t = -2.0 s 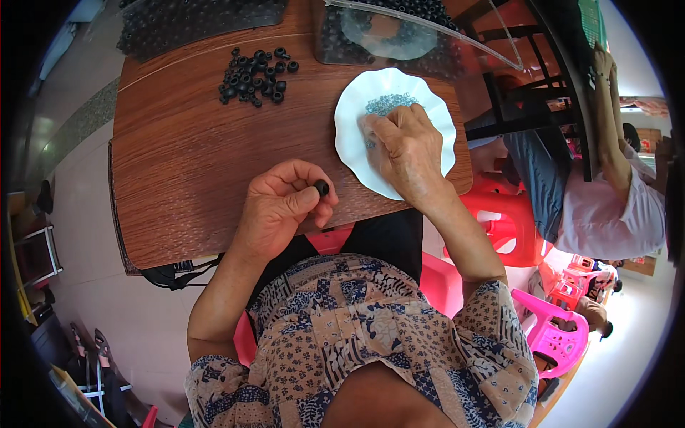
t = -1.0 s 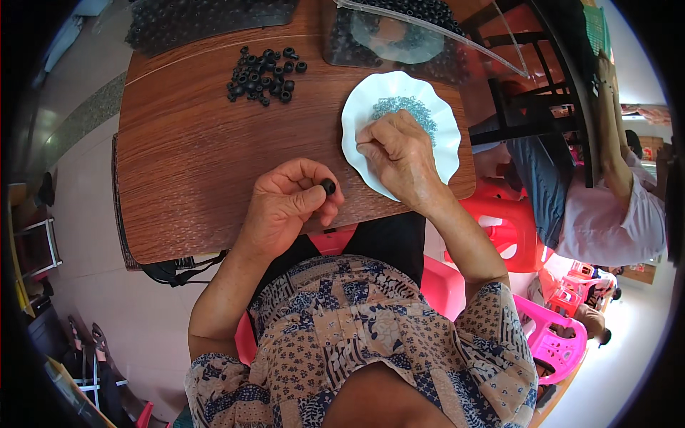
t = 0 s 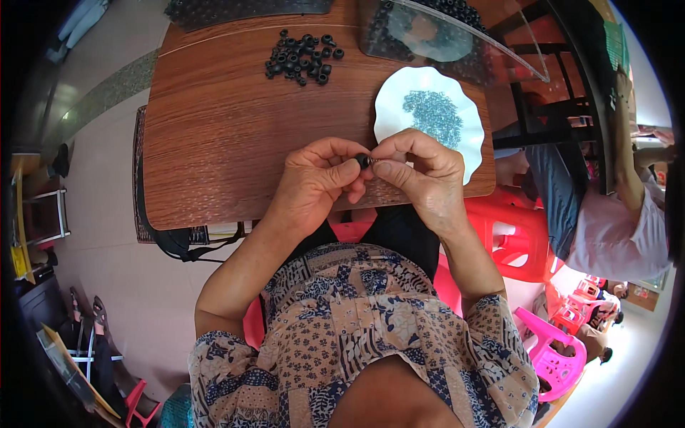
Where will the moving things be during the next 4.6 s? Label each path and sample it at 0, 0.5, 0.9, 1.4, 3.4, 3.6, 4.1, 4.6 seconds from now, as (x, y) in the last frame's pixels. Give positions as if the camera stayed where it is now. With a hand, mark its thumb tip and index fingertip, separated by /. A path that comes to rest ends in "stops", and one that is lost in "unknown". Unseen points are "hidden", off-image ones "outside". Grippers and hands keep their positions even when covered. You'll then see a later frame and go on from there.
large black plastic bead: (362, 160) (360, 164) (332, 151) (289, 131) (350, 145) (360, 146) (370, 153) (376, 162)
small black plastic insert: hidden hidden hidden hidden (361, 147) (369, 148) (378, 155) (384, 164)
left hand: (355, 163)/(361, 151) (354, 167)/(360, 157) (324, 150)/(334, 144) (279, 132)/(288, 126) (338, 143)/(349, 133) (349, 146)/(357, 137) (362, 152)/(370, 143) (369, 158)/(377, 155)
right hand: (376, 169)/(377, 156) (364, 172)/(375, 162) (348, 142)/(353, 138) (342, 46)/(340, 37) (367, 147)/(367, 136) (375, 150)/(376, 143) (385, 158)/(386, 145) (387, 174)/(369, 148)

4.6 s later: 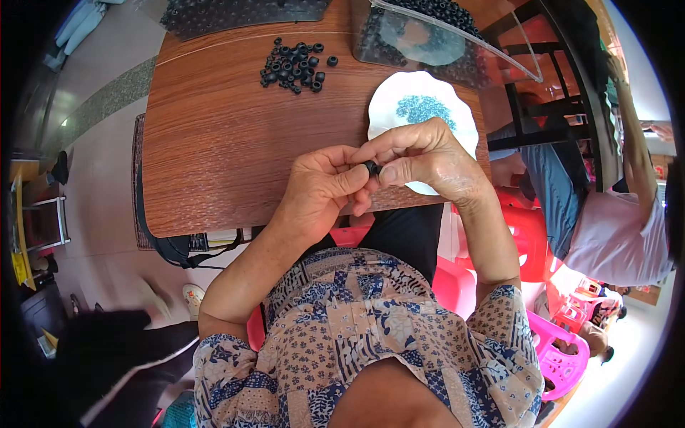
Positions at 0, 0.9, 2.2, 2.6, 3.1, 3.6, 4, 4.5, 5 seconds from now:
large black plastic bead: (370, 168) (370, 190) hidden hidden hidden hidden hidden hidden hidden
large black plastic bead: hidden hidden hidden hidden hidden (317, 120) (369, 153) (374, 162) (376, 164)
left hand: (363, 164)/(371, 161) (367, 184)/(372, 184) (347, 77)/(345, 67) outside (271, 86)/(268, 74) (315, 115)/(317, 110) (360, 148)/(369, 140) (362, 153)/(374, 152) (365, 159)/(376, 159)
right hand: (382, 180)/(363, 154) (378, 197)/(363, 184) (392, 176)/(391, 141) (429, 184)/(425, 168) (413, 187)/(409, 172) (404, 178)/(400, 164) (388, 166)/(388, 148) (391, 165)/(389, 153) (388, 165)/(386, 156)

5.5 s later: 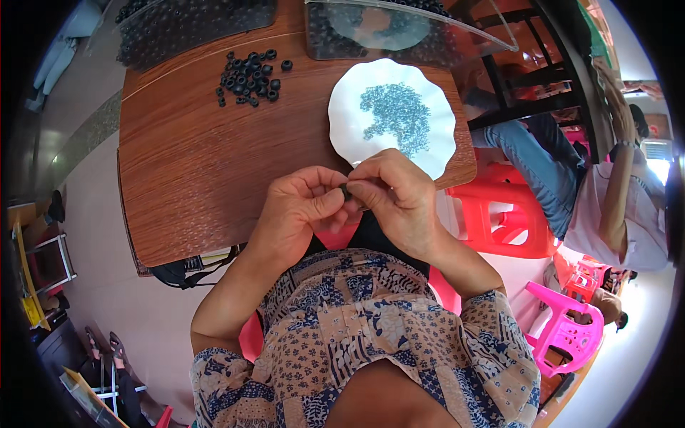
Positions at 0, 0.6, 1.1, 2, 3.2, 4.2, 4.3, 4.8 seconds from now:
large black plastic bead: (346, 192) (318, 176) (317, 181) (317, 183) (317, 183) (323, 178) (320, 172) (314, 169)
left hand: (338, 187)/(345, 181) (312, 176)/(321, 168) (308, 182)/(318, 175) (308, 184)/(319, 177) (310, 183)/(318, 176) (316, 179)/(323, 164) (314, 176)/(322, 161) (308, 173)/(315, 159)
right hand: (362, 179)/(362, 177) (395, 136)/(387, 120) (400, 138)/(394, 127) (392, 131)/(383, 120) (386, 134)/(388, 129) (333, 180)/(339, 180) (334, 177)/(338, 177) (321, 170)/(332, 171)

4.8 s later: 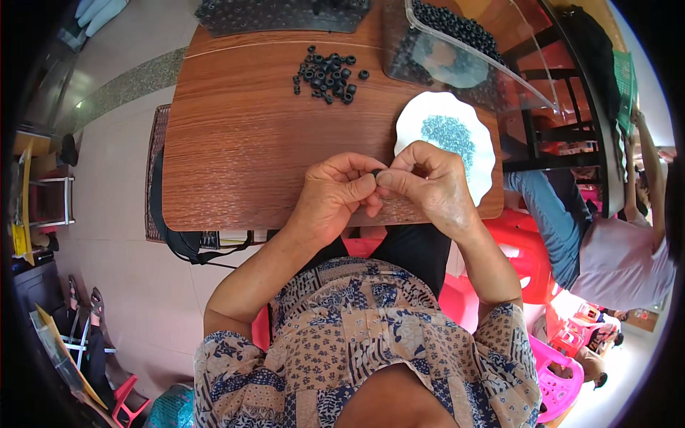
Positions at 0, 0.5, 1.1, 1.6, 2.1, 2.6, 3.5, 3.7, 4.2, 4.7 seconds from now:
large black plastic bead: (377, 174) (316, 143) (317, 145) (368, 170) (385, 181) (393, 185) (401, 197) (402, 197) (393, 187) hidden
small black plastic insert: hidden hidden (351, 118) (379, 172) (395, 184) (403, 190) (409, 200) (409, 200) hidden hidden
left hand: (371, 177)/(378, 166) (309, 144)/(321, 139) (308, 145)/(319, 140) (360, 170)/(369, 159) (379, 181)/(385, 169) (392, 189)/(393, 176) (400, 196)/(395, 155) (404, 197)/(397, 155) (392, 186)/(387, 148) outside
right hand: (385, 176)/(393, 179) (341, 103)/(347, 95) (353, 125)/(351, 114) (381, 183)/(386, 172) (401, 192)/(401, 180) (406, 198)/(409, 180) (413, 206)/(395, 187) (412, 205)/(399, 190) (394, 198)/(389, 181) (413, 181)/(404, 168)

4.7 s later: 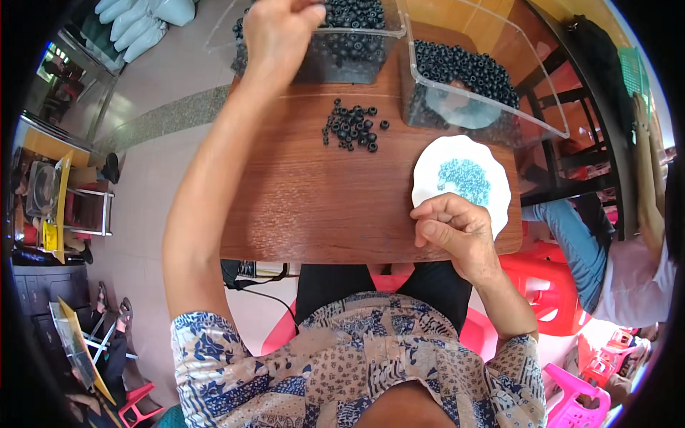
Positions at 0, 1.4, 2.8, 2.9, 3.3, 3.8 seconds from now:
large black plastic bead: hidden hidden (389, 199) (387, 200) (370, 206) (330, 187)
left hand: (322, 13)/outside (371, 110)/(373, 99) (383, 199)/(392, 188) (380, 199)/(389, 188) (366, 203)/(374, 198) (327, 188)/(332, 183)
right hand: (424, 226)/(417, 215) (425, 236)/(420, 228) (406, 198)/(401, 194) (404, 197)/(399, 192) (382, 198)/(380, 193) (348, 151)/(345, 146)

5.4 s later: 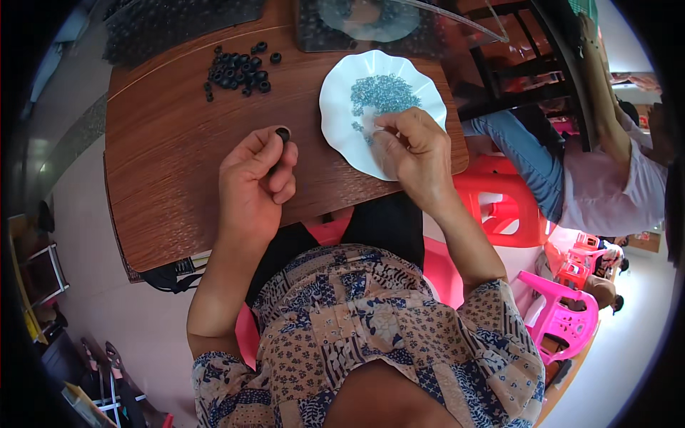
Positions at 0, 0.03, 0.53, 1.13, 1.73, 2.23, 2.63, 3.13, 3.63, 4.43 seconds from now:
large black plastic bead: (283, 134) (285, 134) (282, 135) (283, 137) (306, 154) (306, 156) (289, 144) (281, 127) (284, 129) (312, 153)
tiny translucent blue ring: hidden hidden hidden hidden (331, 142) (311, 156) (291, 143) (283, 126) (287, 129) hidden
small black plastic insert: hidden hidden hidden hidden hidden hidden hidden (286, 165) (300, 161) (325, 153)
left hand: (273, 133)/(283, 136) (274, 133)/(285, 136) (273, 134)/(283, 136) (275, 135)/(283, 136) (299, 153)/(306, 146) (302, 158)/(308, 146) (280, 147)/(293, 141) (268, 130)/(287, 126) (272, 131)/(298, 126) (304, 158)/(310, 145)
right hand: (384, 136)/(382, 122) (387, 134)/(383, 121) (398, 135)/(393, 123) (384, 127)/(380, 119) (342, 152)/(341, 138) (320, 164)/(320, 149) (324, 154)/(327, 142) (307, 168)/(291, 151) (307, 178)/(294, 166) (332, 159)/(327, 145)

